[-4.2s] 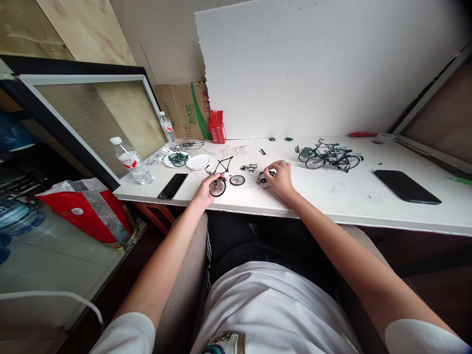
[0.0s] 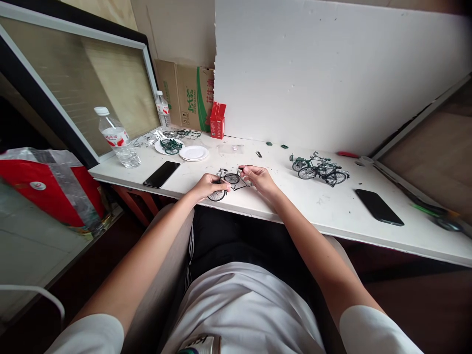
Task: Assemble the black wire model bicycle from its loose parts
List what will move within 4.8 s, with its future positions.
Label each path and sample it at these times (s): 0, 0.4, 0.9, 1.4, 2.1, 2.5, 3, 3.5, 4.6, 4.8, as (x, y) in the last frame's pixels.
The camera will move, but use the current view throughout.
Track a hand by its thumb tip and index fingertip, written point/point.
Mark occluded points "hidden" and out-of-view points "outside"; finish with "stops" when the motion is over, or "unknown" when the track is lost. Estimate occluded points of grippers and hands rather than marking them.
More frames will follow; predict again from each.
black model bicycle frame with front wheel: (226, 185) (227, 187) (227, 187) (227, 186) (227, 186) (227, 186) (233, 173) stops
small black crank piece: (240, 170) (240, 173) (239, 173) (239, 173) (239, 173) (238, 173) (245, 166) stops
left hand: (232, 186)/(230, 188) (233, 189)/(231, 191) (233, 188)/(230, 191) (233, 188)/(231, 191) (234, 187)/(231, 190) (234, 186)/(231, 189) (231, 176)/(235, 172) (240, 179)/(239, 178) stops
right hand: (243, 170)/(239, 173) (244, 174)/(239, 169) (243, 174)/(239, 170) (243, 174)/(240, 169) (243, 174)/(239, 171) (239, 178)/(237, 170) (248, 166)/(248, 162) (252, 163)/(248, 161) stops

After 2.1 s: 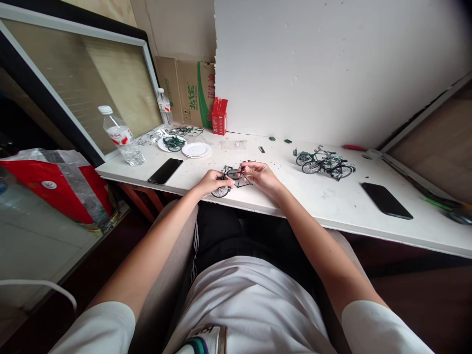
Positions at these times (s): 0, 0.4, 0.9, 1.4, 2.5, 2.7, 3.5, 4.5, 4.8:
black model bicycle frame with front wheel: (230, 181) (230, 181) (235, 168) (237, 168) (236, 169) stops
small black crank piece: (241, 168) (241, 168) (247, 161) (250, 159) (250, 160) (250, 160) (249, 162) stops
left hand: (236, 182)/(234, 186) (237, 182)/(234, 185) (234, 171)/(237, 168) (242, 175)/(241, 173) (243, 177)/(238, 172) stops
right hand: (245, 169)/(241, 166) (242, 173)/(240, 166) (250, 161)/(250, 157) (254, 157)/(251, 156) (254, 158)/(249, 158) (254, 158)/(249, 158) (252, 161)/(250, 164) (251, 163)/(250, 165) (249, 165)/(251, 167)

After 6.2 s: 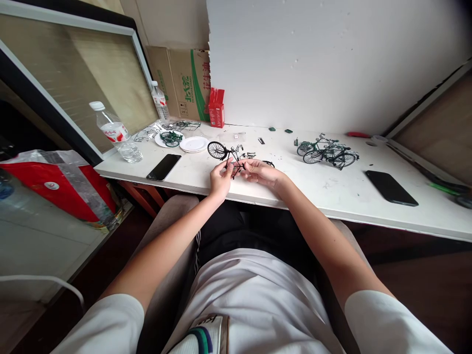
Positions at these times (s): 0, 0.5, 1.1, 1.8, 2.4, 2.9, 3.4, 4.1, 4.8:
black model bicycle frame with front wheel: (229, 156) (231, 156) (232, 158) (235, 155) (229, 156) (216, 150) (223, 154) (221, 153) (220, 151)
small black crank piece: (240, 165) (242, 167) (242, 168) (243, 166) (250, 156) (262, 145) (267, 160) hidden hidden
left hand: (235, 161)/(233, 158) (237, 162)/(237, 159) (239, 165)/(239, 161) (239, 163)/(240, 160) (239, 162)/(235, 157) (213, 150)/(222, 153) (211, 150)/(225, 157) (208, 153)/(225, 157) (209, 154)/(224, 155)
right hand: (244, 166)/(237, 165) (246, 171)/(242, 172) (244, 173)/(245, 175) (245, 167)/(238, 166) (254, 147)/(248, 156) (264, 147)/(260, 149) (267, 160)/(265, 161) (270, 158)/(268, 156) (265, 165)/(257, 160)

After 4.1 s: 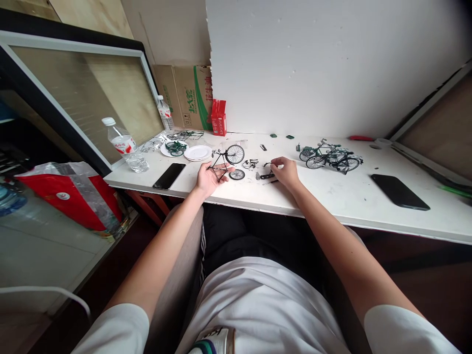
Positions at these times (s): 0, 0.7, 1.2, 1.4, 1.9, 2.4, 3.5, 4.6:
black model chain guard: (266, 177) (266, 177) (266, 177) (266, 177) (265, 176) (266, 176) hidden (251, 172)
right hand: (272, 165)/(271, 163) (267, 172)/(260, 167) (271, 172)/(262, 171) (271, 174)/(263, 176) (275, 176)/(263, 171) (275, 175)/(264, 171) unknown

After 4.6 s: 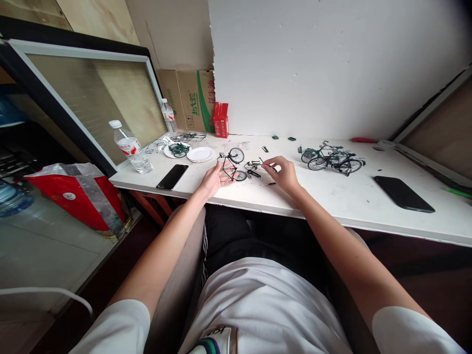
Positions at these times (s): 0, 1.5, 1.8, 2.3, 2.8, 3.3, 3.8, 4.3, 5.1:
black model bicycle frame with front wheel: (229, 163) (236, 169) (238, 170) (237, 168) (236, 166) (239, 169) (239, 169) (238, 169) (230, 165)
small black pedal axle piece: (261, 162) (247, 174) (246, 175) (248, 172) (250, 169) (247, 174) (247, 175) (248, 174) (251, 171)
left hand: (222, 159)/(230, 162) (242, 181)/(238, 176) (243, 182)/(239, 177) (243, 182)/(239, 175) (243, 180)/(236, 176) (245, 185)/(238, 177) (244, 185)/(238, 177) (244, 185)/(237, 178) (240, 177)/(232, 172)
right hand: (262, 165)/(263, 166) (246, 171)/(246, 178) (245, 171)/(247, 181) (248, 168)/(247, 177) (250, 166)/(249, 172) (246, 171)/(245, 177) (247, 173)/(246, 176) stops

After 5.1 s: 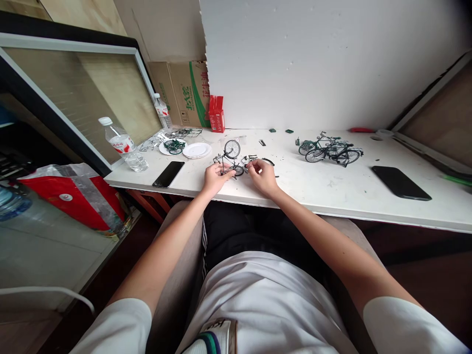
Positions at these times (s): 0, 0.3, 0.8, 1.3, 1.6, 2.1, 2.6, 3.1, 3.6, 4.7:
black model bicycle frame with front wheel: (226, 160) (222, 158) (224, 160) (234, 162) (236, 164) (232, 162) (230, 163) (216, 156) (208, 165) (208, 165)
small black pedal axle piece: (248, 165) (234, 188) (255, 162) (242, 169) (242, 170) (243, 171) (243, 170) (257, 158) (255, 160) hidden
left hand: (237, 172)/(229, 167) (232, 167)/(224, 164) (234, 169)/(226, 165) (241, 175)/(234, 169) (242, 177)/(236, 170) (239, 176)/(234, 166) (237, 171)/(234, 165) (218, 162)/(216, 160) (210, 171)/(201, 172) (238, 167)/(236, 169)
right hand: (246, 165)/(247, 170) (233, 188)/(236, 189) (254, 160)/(256, 167) (241, 168)/(243, 172) (241, 168)/(245, 172) (243, 169)/(246, 174) (244, 166)/(247, 174) (259, 152)/(257, 165) (256, 153)/(256, 168) (267, 146)/(264, 156)

